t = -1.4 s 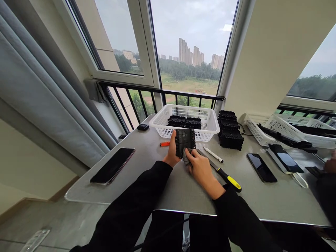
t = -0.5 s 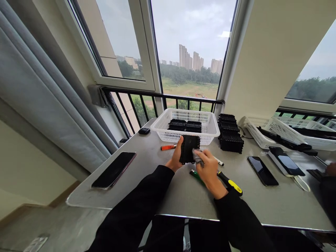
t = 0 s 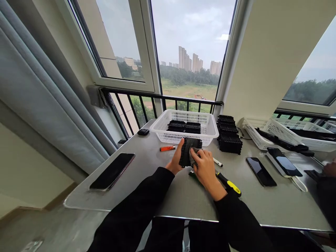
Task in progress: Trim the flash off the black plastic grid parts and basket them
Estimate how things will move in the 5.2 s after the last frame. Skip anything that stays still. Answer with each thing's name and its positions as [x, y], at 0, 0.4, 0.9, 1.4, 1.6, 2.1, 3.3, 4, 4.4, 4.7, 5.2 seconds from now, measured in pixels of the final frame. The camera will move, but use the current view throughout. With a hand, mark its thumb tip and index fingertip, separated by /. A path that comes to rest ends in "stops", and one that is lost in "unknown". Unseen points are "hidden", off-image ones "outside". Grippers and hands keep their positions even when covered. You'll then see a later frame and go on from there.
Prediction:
black plastic grid part: [190, 150] [190, 155] [189, 149] [191, 148] [186, 148] hidden [191, 152] [185, 148] [185, 148] [191, 154] [191, 158]
gray sandpaper piece: [193, 157] [196, 153] [195, 161] [189, 156] [187, 163] [190, 154] [208, 147] [201, 155] [209, 148] [209, 147] [204, 152]
left hand: [186, 139]/[198, 141] [189, 142]/[200, 145] [182, 137]/[195, 141] [182, 138]/[195, 144] [178, 136]/[193, 137] unknown
right hand: [196, 161]/[190, 150] [201, 159]/[195, 144] [197, 160]/[191, 153] [190, 162]/[181, 155] [188, 166]/[181, 167] [195, 162]/[187, 147] [204, 148]/[206, 144] [197, 155]/[198, 156] [207, 147]/[207, 145] [207, 148]/[207, 144] [201, 151]/[197, 145]

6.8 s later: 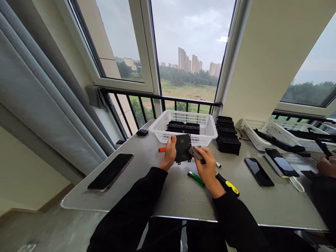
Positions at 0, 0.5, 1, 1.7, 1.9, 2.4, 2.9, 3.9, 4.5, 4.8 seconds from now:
black plastic grid part: [183, 148] [191, 159] [189, 152] [186, 150] [183, 144] [191, 141] [197, 152] [189, 146] stops
gray sandpaper piece: [196, 153] [195, 153] [200, 149] [186, 160] [189, 160] [207, 149] [214, 148] [201, 154] [204, 157] [195, 157]
left hand: [175, 136]/[178, 137] [185, 142]/[194, 145] [182, 139]/[185, 141] [171, 139]/[184, 140] [171, 137]/[176, 136] [189, 146]/[186, 136] [197, 157]/[198, 146] [192, 146]/[189, 140] [191, 146]/[187, 140] [184, 148]/[182, 150]
right hand: [195, 156]/[193, 149] [194, 155]/[191, 151] [200, 152]/[198, 147] [189, 164]/[183, 161] [191, 163]/[187, 158] [206, 149]/[207, 147] [212, 146]/[213, 142] [198, 157]/[193, 149] [202, 156]/[198, 155] [194, 161]/[190, 157]

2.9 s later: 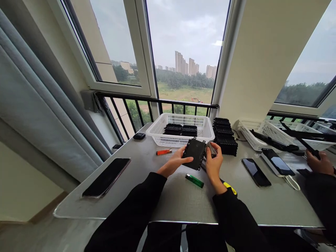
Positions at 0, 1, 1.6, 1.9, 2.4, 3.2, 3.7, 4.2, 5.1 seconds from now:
black plastic grid part: [194, 154] [186, 148] [185, 147] [185, 149] [185, 153] [191, 142] [188, 141] [192, 142] [197, 147]
gray sandpaper piece: [211, 149] [198, 156] [202, 159] [193, 159] [195, 164] stops
white marker pen: [211, 164] [211, 164] [211, 164] [211, 164] [209, 161] [206, 159] [206, 152] [215, 151] [210, 153]
left hand: [195, 159]/[195, 148] [189, 148]/[186, 142] [188, 148]/[184, 143] [181, 151]/[180, 152] [180, 151]/[179, 154] [187, 148]/[186, 149] [185, 146]/[183, 149] [188, 149]/[188, 150] [192, 152]/[192, 153]
right hand: [209, 148]/[210, 144] [196, 159]/[191, 152] [200, 158]/[196, 157] [192, 164]/[187, 160] [195, 155]/[195, 161] [211, 162]/[210, 161] [206, 155]/[203, 148] [207, 150]/[205, 151] [203, 153]/[202, 155]

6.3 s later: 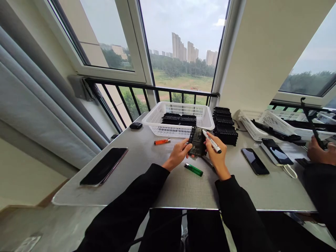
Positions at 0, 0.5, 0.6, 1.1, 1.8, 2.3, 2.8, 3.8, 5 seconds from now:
black plastic grid part: [197, 141] [194, 138] [192, 135] [185, 132] [192, 138] [193, 145] [195, 142] [197, 136] [193, 143]
white marker pen: [212, 141] [218, 137] [218, 135] [204, 144] hidden hidden hidden hidden hidden
left hand: [194, 145]/[194, 145] [189, 141]/[190, 143] [187, 139]/[187, 140] [180, 136]/[181, 138] [185, 138]/[184, 142] [184, 138]/[183, 145] [183, 137]/[185, 137] [186, 139]/[181, 136] [184, 136]/[182, 136]
right hand: [207, 141]/[206, 133] [208, 141]/[214, 131] [210, 142]/[212, 132] [208, 152]/[203, 148] [206, 138]/[201, 138] [204, 140]/[203, 143] [207, 140]/[207, 144] [208, 137]/[207, 138] [204, 139]/[203, 146]

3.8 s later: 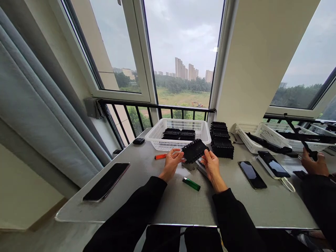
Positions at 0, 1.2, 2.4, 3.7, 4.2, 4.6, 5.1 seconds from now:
black plastic grid part: [195, 150] [192, 157] [170, 143] hidden [169, 136] stops
right hand: [204, 151]/[204, 152] [201, 153]/[200, 160] [173, 135]/[176, 136] unknown

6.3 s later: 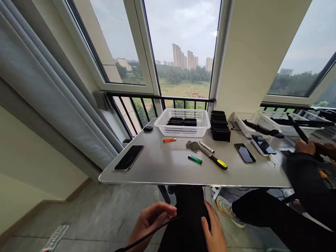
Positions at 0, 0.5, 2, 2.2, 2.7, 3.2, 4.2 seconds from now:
black plastic grid part: hidden hidden [195, 129] [195, 130] [189, 128] [187, 127] [201, 138]
green lighter: [195, 160] [195, 160] [195, 160] [195, 160] [195, 160] [191, 154] [195, 147]
left hand: [169, 211]/[173, 212] [172, 172]/[175, 174] [185, 131]/[188, 130] [186, 133]/[188, 131] [182, 131]/[182, 127] [181, 130]/[181, 127] [193, 141]/[194, 139]

